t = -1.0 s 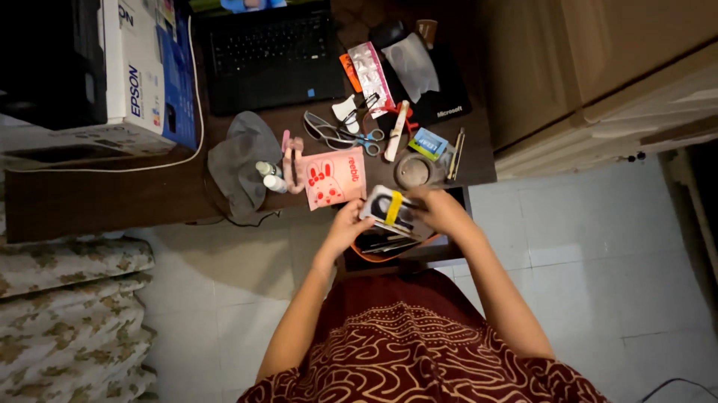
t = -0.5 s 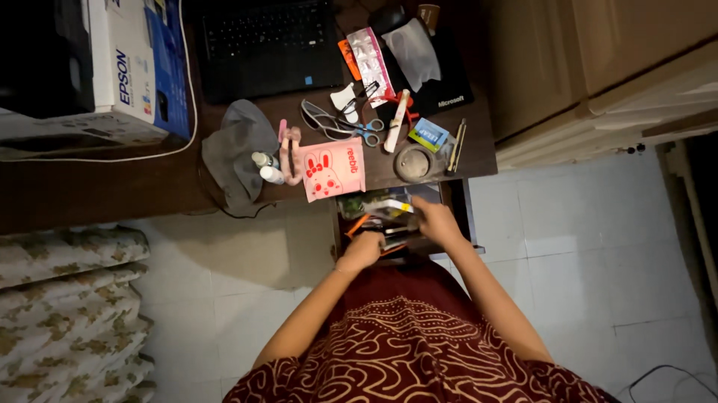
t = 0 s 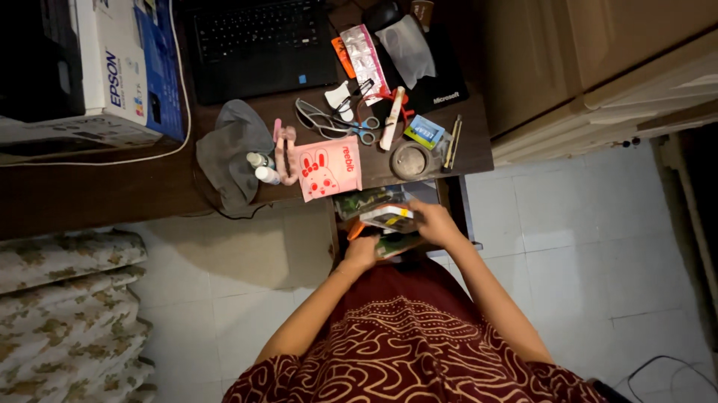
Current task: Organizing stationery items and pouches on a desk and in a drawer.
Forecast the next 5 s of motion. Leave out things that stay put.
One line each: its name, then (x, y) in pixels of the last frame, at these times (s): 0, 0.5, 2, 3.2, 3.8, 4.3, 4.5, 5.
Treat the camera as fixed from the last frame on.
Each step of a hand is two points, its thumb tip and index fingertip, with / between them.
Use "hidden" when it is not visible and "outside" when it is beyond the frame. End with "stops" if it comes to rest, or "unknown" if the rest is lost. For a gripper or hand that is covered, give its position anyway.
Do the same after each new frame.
clear case with yellow band: (389, 216) (385, 219) (379, 227) stops
left hand: (378, 247)/(381, 238) (383, 247)/(383, 233) (355, 228)/(365, 217) (370, 228)/(365, 214) (369, 223)/(369, 216) (369, 218)/(368, 212) (371, 195)/(370, 191) (376, 154)/(376, 148)
right hand: (418, 219)/(408, 205) (412, 220)/(405, 211) (404, 236)/(396, 223) (407, 225)/(408, 215) (406, 222)/(409, 216) (414, 215)/(416, 214) (413, 205)/(415, 203) (404, 153)/(406, 145)

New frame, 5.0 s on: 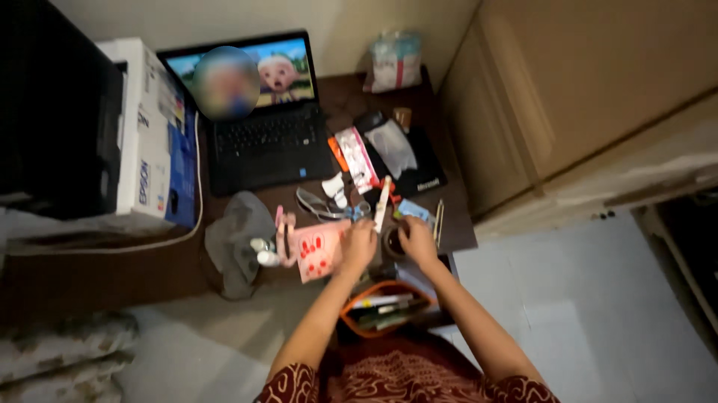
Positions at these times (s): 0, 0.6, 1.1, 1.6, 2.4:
red headband: (388, 188) (389, 193) (408, 190) (428, 204) (397, 265)
slim white tube: (381, 205) (384, 198) (373, 189) (376, 199) (377, 210)
left hand: (375, 230)/(375, 224) (384, 219)/(379, 207) (374, 211)/(367, 196) (383, 225)/(375, 207) (373, 274)/(377, 269)
right hand: (400, 228)/(401, 221) (394, 212)/(400, 209) (426, 206)/(429, 202) (445, 225)/(447, 224) (407, 271)/(409, 257)

